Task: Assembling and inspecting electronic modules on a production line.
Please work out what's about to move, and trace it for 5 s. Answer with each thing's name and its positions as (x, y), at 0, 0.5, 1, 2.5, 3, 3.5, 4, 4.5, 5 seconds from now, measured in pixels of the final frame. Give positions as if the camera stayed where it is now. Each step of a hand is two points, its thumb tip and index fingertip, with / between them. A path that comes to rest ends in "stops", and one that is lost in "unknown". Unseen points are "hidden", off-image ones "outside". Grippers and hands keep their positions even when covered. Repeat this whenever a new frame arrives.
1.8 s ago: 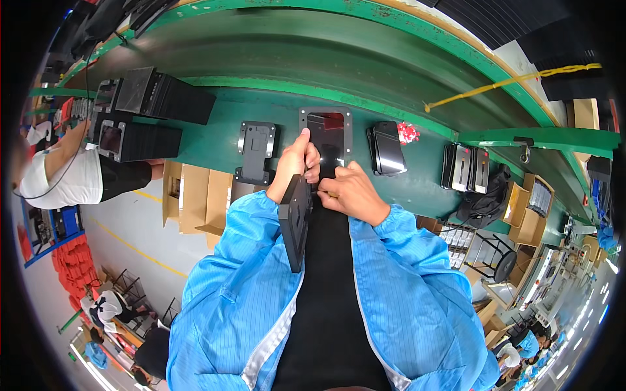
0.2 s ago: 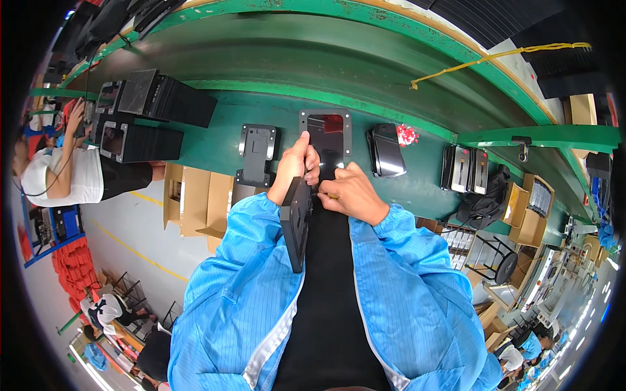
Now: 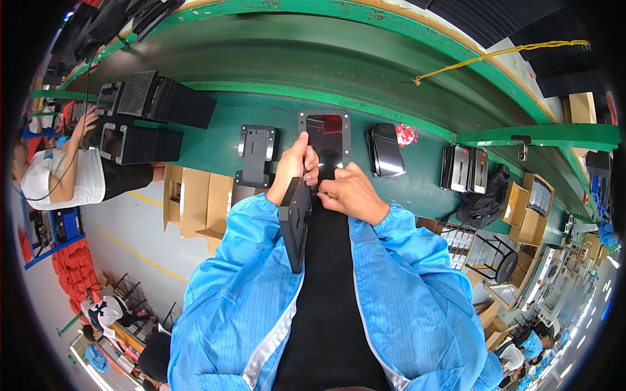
dark gray fixture plate: (293, 223) (294, 222) (294, 223) (229, 227) (213, 227) (199, 227) (276, 168) (258, 200) (258, 157)
left hand: (302, 130)/(302, 163) (302, 130)/(304, 161) (302, 130)/(304, 162) (253, 164)/(257, 176) (242, 200)/(248, 205) (206, 184)/(216, 174) (205, 97)/(223, 114) (233, 195)/(246, 186) (246, 178)/(252, 175)
right hand: (321, 198)/(330, 197) (320, 198)/(330, 197) (321, 199)/(330, 198) (477, 174)/(481, 164) (526, 152)/(529, 143) (527, 153)/(531, 148) (304, 206)/(294, 196) (302, 177)/(297, 174) (369, 148)/(366, 139)

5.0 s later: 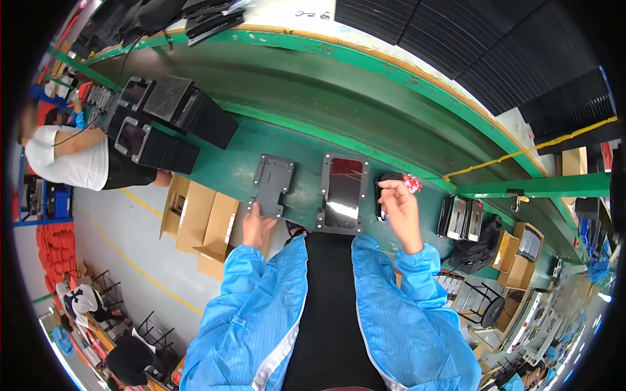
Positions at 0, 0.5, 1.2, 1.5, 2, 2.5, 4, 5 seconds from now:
dark gray fixture plate: (343, 195) (343, 195) (345, 193) (338, 191) (276, 186) (274, 185) hidden hidden
dark gray fixture plate: hidden hidden hidden hidden (344, 192) (345, 195) (275, 183) hidden
glossy black glass panel: (343, 193) (345, 188) (398, 195) (398, 195) (398, 195) hidden hidden hidden
glossy black glass panel: hidden hidden hidden hidden (345, 187) (396, 190) hidden hidden
left hand: (255, 203)/(260, 202) (320, 178)/(316, 162) (366, 189)/(335, 146) (359, 185)/(328, 143) (289, 185)/(275, 152) (358, 187)/(331, 146) stops
right hand: (382, 193)/(380, 184) (324, 202)/(348, 170) (357, 235)/(364, 208) (354, 236)/(363, 213) (323, 202)/(350, 168) (386, 195)/(409, 181) (389, 196)/(410, 176) (349, 235)/(358, 216)

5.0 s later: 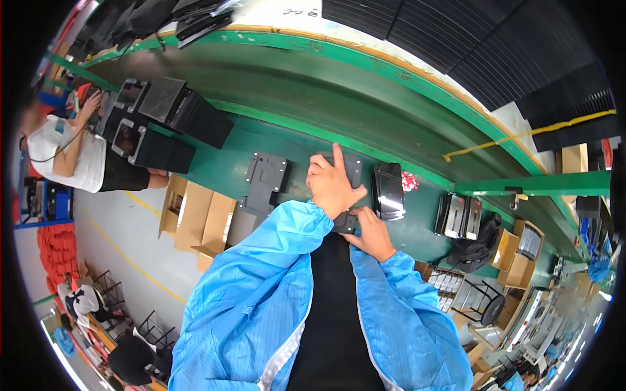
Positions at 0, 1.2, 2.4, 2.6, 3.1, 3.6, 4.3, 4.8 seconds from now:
dark gray fixture plate: (338, 194) (264, 184) hidden hidden hidden hidden hidden hidden
dark gray fixture plate: hidden (338, 194) (266, 185) (265, 185) (262, 183) (259, 184) hidden hidden
dark gray fixture plate: hidden hidden (335, 193) (335, 193) (335, 193) (333, 191) (262, 184) (257, 185)
glossy black glass panel: hidden hidden (337, 189) (335, 181) (392, 183) (391, 187) (391, 187) hidden
glossy black glass panel: hidden hidden hidden hidden hidden hidden (339, 179) (391, 188)
left hand: (355, 189)/(324, 146) (356, 188)/(330, 147) (280, 188)/(267, 147) (279, 189)/(265, 150) (281, 183)/(268, 147) (349, 194)/(322, 151) (278, 188)/(263, 147) (355, 193)/(329, 151)
right hand: (344, 233)/(352, 214) (373, 195)/(398, 170) (314, 203)/(337, 171) (324, 196)/(346, 162) (381, 193)/(402, 175) (339, 232)/(348, 213) (337, 193)/(357, 161) (346, 230)/(352, 205)

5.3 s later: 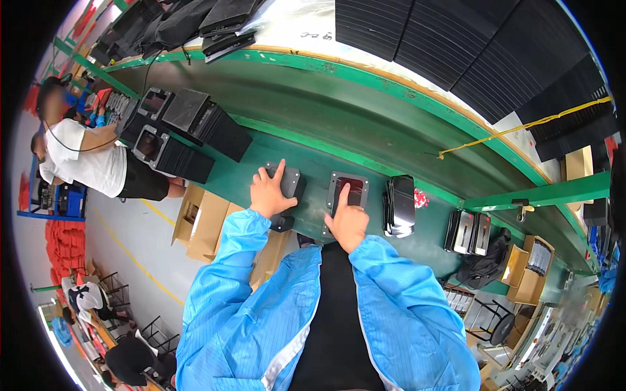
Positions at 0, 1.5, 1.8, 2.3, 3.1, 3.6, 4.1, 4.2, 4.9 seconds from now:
dark gray fixture plate: (345, 204) (346, 206) (305, 201) (272, 196) (275, 192) hidden hidden hidden hidden
dark gray fixture plate: hidden hidden (346, 209) (346, 209) (335, 206) (277, 195) (268, 194) (268, 194) hidden
dark gray fixture plate: hidden hidden hidden hidden hidden (347, 207) (345, 209) (345, 208) (277, 194)
glossy black glass panel: (347, 200) (401, 203) (401, 203) (401, 203) hidden hidden hidden hidden hidden
glossy black glass panel: hidden hidden (346, 206) (349, 196) (401, 204) (401, 204) hidden hidden hidden
glossy black glass panel: hidden hidden hidden hidden hidden (346, 200) (403, 202) stops
left hand: (290, 202)/(281, 160) (368, 205)/(339, 166) (324, 201)/(307, 157) (287, 201)/(275, 160) (349, 207)/(329, 164) (286, 201)/(277, 159) (360, 206)/(340, 170) (363, 207)/(341, 171) (289, 200)/(280, 157)
right hand: (327, 216)/(348, 185) (356, 239)/(369, 215) (351, 238)/(361, 211) (346, 206)/(365, 176) (351, 243)/(355, 210) (337, 209)/(357, 175) (365, 229)/(379, 206) (351, 244)/(360, 222) (329, 214)/(349, 187)

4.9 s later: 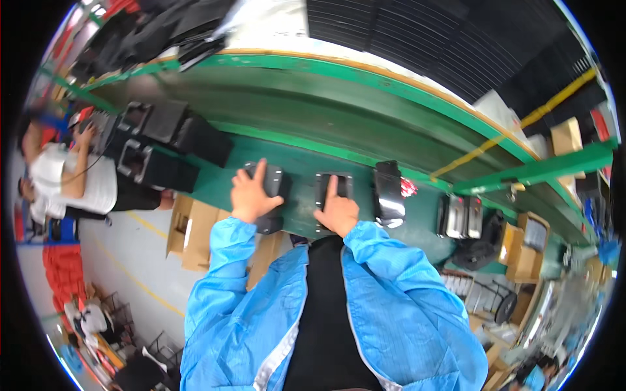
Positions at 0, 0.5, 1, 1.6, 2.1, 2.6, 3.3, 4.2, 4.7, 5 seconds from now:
dark gray fixture plate: (334, 204) (334, 204) (334, 204) (334, 204) (329, 204) (331, 203) (258, 200) (253, 196) (253, 196) hidden
dark gray fixture plate: hidden hidden hidden hidden hidden hidden (331, 202) (331, 202) (320, 204) (259, 198)
glossy black glass panel: (389, 194) (389, 194) (382, 181) (420, 203) (424, 210) (424, 210) (424, 210) hidden hidden hidden
glossy black glass panel: (335, 199) (422, 208) (422, 212) hidden hidden hidden hidden hidden hidden hidden
glossy black glass panel: hidden hidden hidden hidden hidden hidden (332, 199) (425, 202) (425, 208) (425, 208)
left hand: (274, 201)/(261, 159) (301, 182)/(292, 149) (338, 210)/(320, 172) (337, 210)/(317, 172) (348, 202)/(324, 168) (352, 200)/(326, 167) (280, 202)/(261, 161) (328, 201)/(308, 166) (338, 207)/(311, 169) (279, 208)/(257, 161)
right hand: (316, 211)/(333, 182) (408, 212)/(430, 200) (371, 200)/(396, 171) (410, 216)/(433, 197) (337, 241)/(341, 221) (347, 237)/(350, 217) (317, 224)/(331, 192) (405, 211)/(423, 198) (341, 237)/(345, 220) (317, 220)/(334, 188)

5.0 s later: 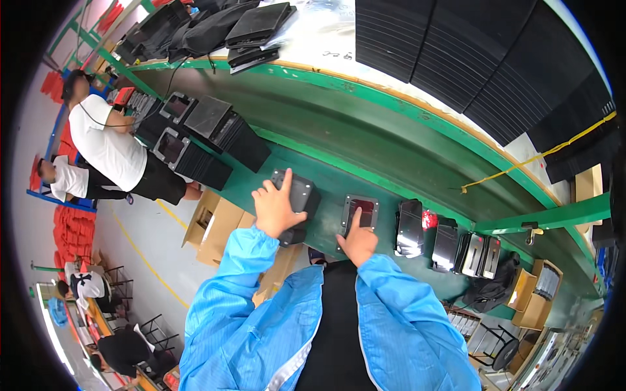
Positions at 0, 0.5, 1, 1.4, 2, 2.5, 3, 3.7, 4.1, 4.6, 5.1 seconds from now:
dark gray fixture plate: (288, 205) (275, 203) (275, 203) (275, 203) hidden hidden hidden hidden hidden hidden hidden
dark gray fixture plate: (358, 225) (358, 225) (354, 224) (353, 223) (281, 204) (276, 202) (276, 202) hidden hidden hidden hidden
dark gray fixture plate: hidden hidden hidden hidden (354, 224) (354, 224) (353, 223) (284, 202) (277, 200) stops
glossy black glass panel: (359, 221) (400, 215) (407, 224) (407, 224) (407, 224) hidden hidden hidden hidden hidden hidden
glossy black glass panel: hidden hidden hidden hidden (356, 221) (410, 216) (411, 224) stops
glossy black glass panel: hidden hidden hidden hidden hidden hidden hidden (360, 221) (349, 218) (443, 236) (444, 241)
left hand: (305, 218)/(292, 170) (310, 204)/(303, 165) (370, 230)/(351, 190) (370, 226)/(349, 188) (296, 208)/(287, 163) (313, 200)/(307, 167) (372, 227)/(347, 190) (295, 209)/(284, 164) (290, 205)/(283, 165) (350, 222)/(339, 193) (369, 227)/(347, 191)
right hand: (340, 237)/(361, 209) (380, 228)/(403, 205) (359, 257)/(368, 241) (359, 257)/(367, 241) (338, 233)/(358, 209) (390, 226)/(411, 208) (356, 258)/(363, 239) (339, 233)/(362, 207) (344, 232)/(361, 209) (415, 246)/(432, 231) (362, 257)/(371, 240)

